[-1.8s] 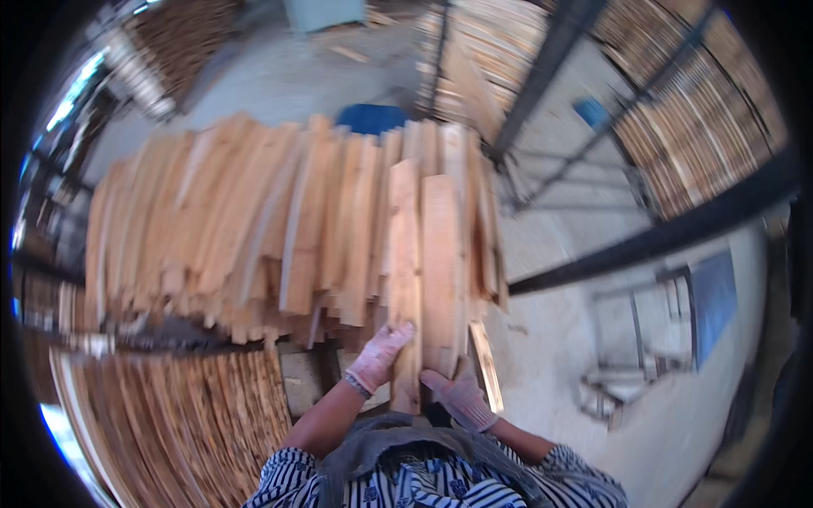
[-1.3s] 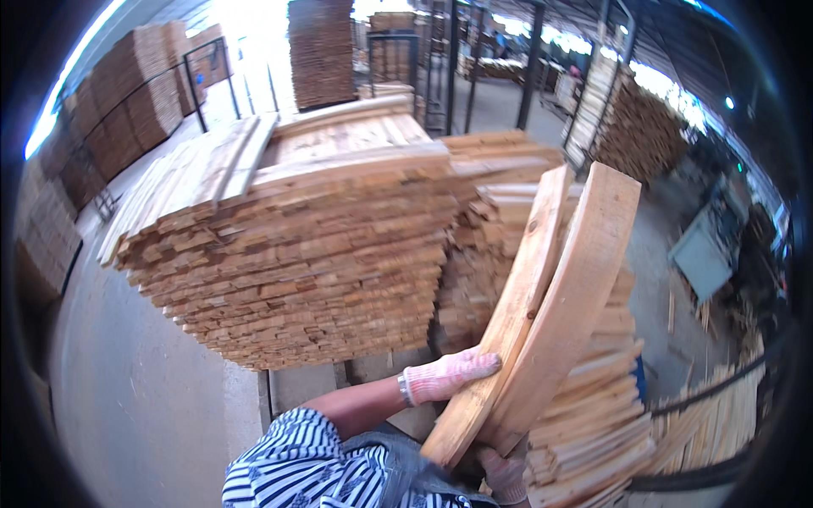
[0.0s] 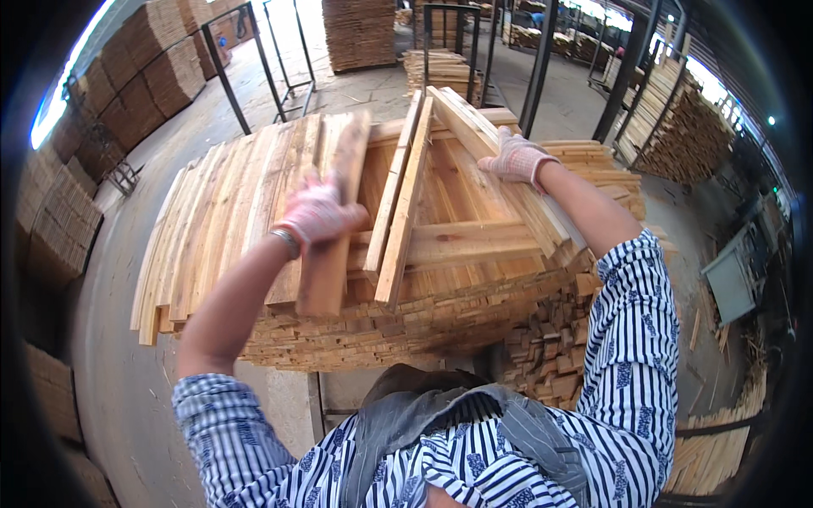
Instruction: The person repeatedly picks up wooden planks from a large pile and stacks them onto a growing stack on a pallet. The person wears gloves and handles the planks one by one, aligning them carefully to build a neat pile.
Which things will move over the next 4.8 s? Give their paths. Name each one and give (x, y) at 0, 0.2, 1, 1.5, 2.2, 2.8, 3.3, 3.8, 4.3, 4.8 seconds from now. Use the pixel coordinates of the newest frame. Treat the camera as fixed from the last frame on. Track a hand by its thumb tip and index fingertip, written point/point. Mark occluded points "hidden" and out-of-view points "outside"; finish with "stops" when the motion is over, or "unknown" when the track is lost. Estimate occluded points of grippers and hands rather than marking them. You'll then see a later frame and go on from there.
bundle of wooden planks: (409, 197) (399, 191) (382, 207) (481, 180) (403, 207) (381, 192) (414, 194) stops
bundle of wooden planks: (614, 387) (614, 387) (614, 387) (614, 387) (614, 387) (614, 387) (614, 387) (633, 328) (627, 340) (586, 389)
left hand: (356, 209)/(328, 165) (353, 208)/(322, 168) (319, 199)/(308, 182) (314, 205)/(305, 186) (313, 200)/(307, 181) (293, 193)/(292, 184) (432, 366)/(466, 348) (613, 327)/(612, 305) (631, 351)/(617, 336) (597, 411)/(600, 385)
right hand: (481, 163)/(505, 129) (411, 154)/(440, 133) (365, 160)/(374, 151) (472, 139)/(473, 145) (377, 174)/(401, 144) (383, 154)/(402, 152) (560, 378)/(564, 382) (638, 315)/(642, 339) (624, 348)/(637, 362) (616, 399)/(606, 391)

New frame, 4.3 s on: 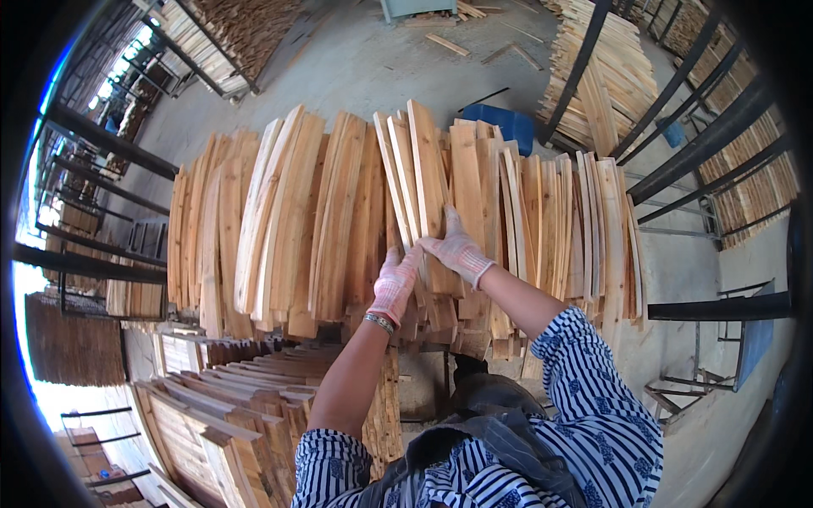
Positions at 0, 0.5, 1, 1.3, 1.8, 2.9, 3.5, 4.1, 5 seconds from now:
bundle of wooden planks: (417, 190) (464, 296) (429, 376) outside hidden outside outside outside (214, 507)
left hand: (423, 245)/(399, 243) (490, 342)/(457, 309) (474, 344)/(441, 323) (385, 454)/(343, 378) outside outside outside outside outside
right hand: (418, 242)/(449, 206) (485, 305)/(469, 305) (498, 354)/(498, 337) (471, 401)/(451, 361) outside outside/(200, 505) (184, 483)/(166, 456) outside (156, 479)/(143, 456)

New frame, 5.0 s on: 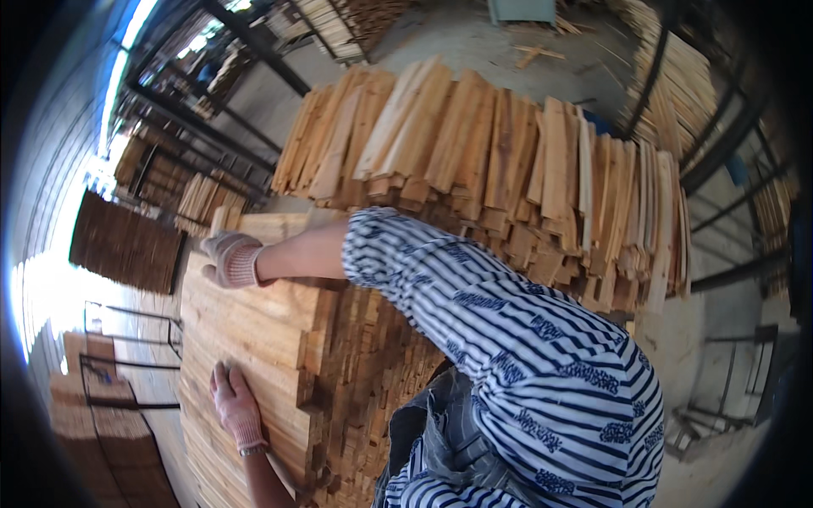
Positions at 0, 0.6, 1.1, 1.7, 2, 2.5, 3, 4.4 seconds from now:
bundle of wooden planks: (260, 311) (258, 292) stops
thick bundle of wooden planks: (556, 163) (556, 163) (569, 158) (567, 166) (544, 179) (548, 196) (535, 200) (223, 264)
left hand: (233, 368)/(219, 361) (442, 312)/(441, 285) (550, 203)/(533, 192) (552, 184)/(542, 188) (531, 228)/(519, 224) (541, 249)/(520, 236) (536, 240)/(529, 238) (161, 338)/(146, 293)
right hand: (212, 265)/(213, 243) (534, 254)/(540, 248) (556, 210)/(577, 216) (560, 192)/(575, 197) (534, 237)/(559, 235) (538, 250)/(558, 245) (574, 189)/(597, 185) (121, 240)/(108, 147)

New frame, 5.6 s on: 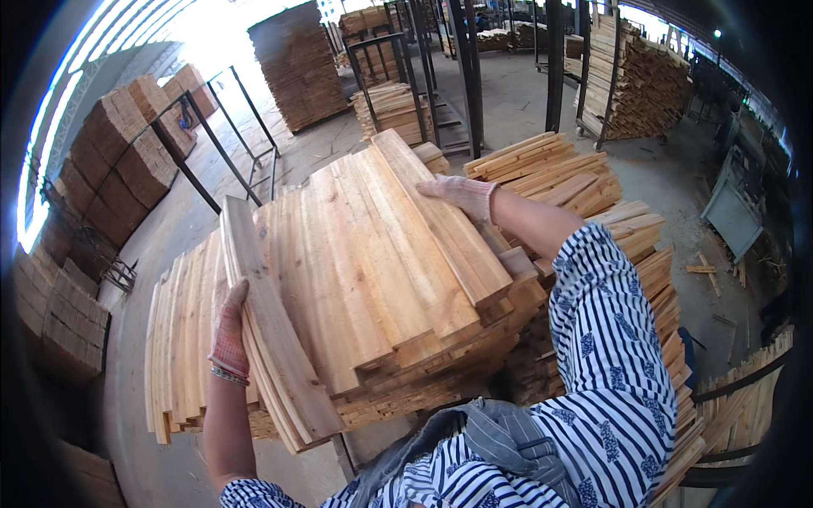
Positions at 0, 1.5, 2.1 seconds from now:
thick bundle of wooden planks: (273, 328) (278, 329) (306, 296)
left hand: (242, 278)/(261, 279) (253, 273)/(269, 273) (280, 224)/(298, 239)
right hand: (424, 185)/(425, 190) (434, 188)/(444, 171) (434, 189)/(442, 154)

